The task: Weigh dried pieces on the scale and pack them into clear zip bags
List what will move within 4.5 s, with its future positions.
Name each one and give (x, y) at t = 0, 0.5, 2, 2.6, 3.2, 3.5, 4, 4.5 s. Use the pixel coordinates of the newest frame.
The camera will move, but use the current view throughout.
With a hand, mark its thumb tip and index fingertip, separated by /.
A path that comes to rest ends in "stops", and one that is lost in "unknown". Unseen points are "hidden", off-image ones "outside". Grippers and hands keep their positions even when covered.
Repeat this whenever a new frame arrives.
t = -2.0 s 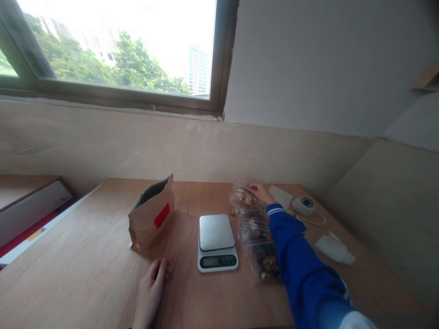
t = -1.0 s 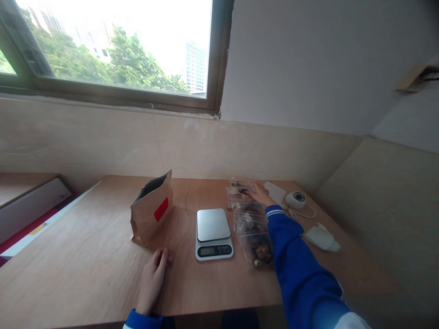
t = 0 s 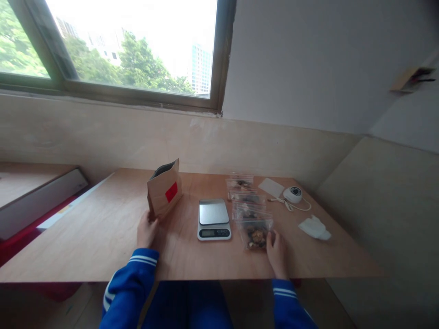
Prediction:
brown paper pouch with red label: (165, 190) (154, 192) (168, 193) stops
clear zip bag of mixed dried pieces: (256, 236) (256, 236) (197, 256) (193, 254) (192, 257) (191, 257) (196, 251) (194, 249)
left hand: (162, 215)/(155, 211) (150, 216)/(147, 213) (198, 234)/(198, 238) (194, 240)/(194, 251) (194, 242)/(196, 252) (193, 242)/(195, 253) (188, 246)/(183, 262) (179, 242)/(197, 233)
right hand: (269, 234)/(270, 230) (269, 233)/(269, 230) (199, 236)/(201, 226) (193, 242)/(194, 243) (195, 245)/(192, 248) (194, 246)/(192, 246) (215, 234)/(215, 236) (215, 231)/(214, 232)

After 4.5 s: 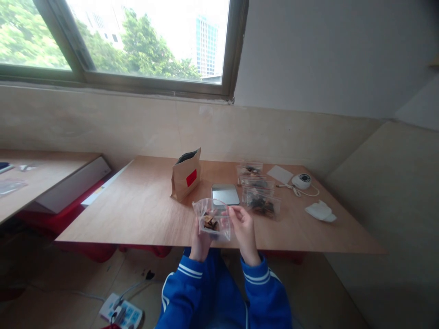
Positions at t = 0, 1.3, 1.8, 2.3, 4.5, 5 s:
brown paper pouch with red label: (186, 175) (186, 175) (186, 175) (186, 175) (194, 181) (195, 178)
clear zip bag of mixed dried pieces: (212, 221) (206, 202) (202, 199) (202, 201) (207, 205) (207, 204)
left hand: (199, 216)/(212, 210) (193, 195)/(201, 195) (191, 195)/(198, 196) (191, 198)/(199, 200) (195, 195)/(202, 196) (195, 197)/(201, 195)
right hand: (230, 207)/(228, 209) (199, 206)/(197, 202) (198, 206)/(198, 201) (200, 206)/(200, 202) (200, 168)/(198, 162) (222, 196)/(218, 196)

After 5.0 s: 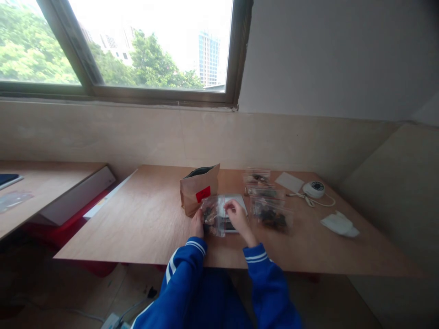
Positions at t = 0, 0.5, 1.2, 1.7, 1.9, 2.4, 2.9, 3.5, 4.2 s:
clear zip bag of mixed dried pieces: (213, 217) (213, 220) (213, 221) (211, 222) (212, 222) (205, 216) stops
small dark dried piece: hidden hidden hidden hidden hidden (219, 207) (203, 170) hidden hidden
right hand: (228, 209)/(225, 208) (210, 227)/(206, 208) (215, 221)/(215, 213) (212, 217)/(211, 212) (211, 220)/(210, 213) (223, 210)/(220, 204) (200, 169)/(200, 169) (198, 165)/(198, 164) (198, 171)/(200, 169)

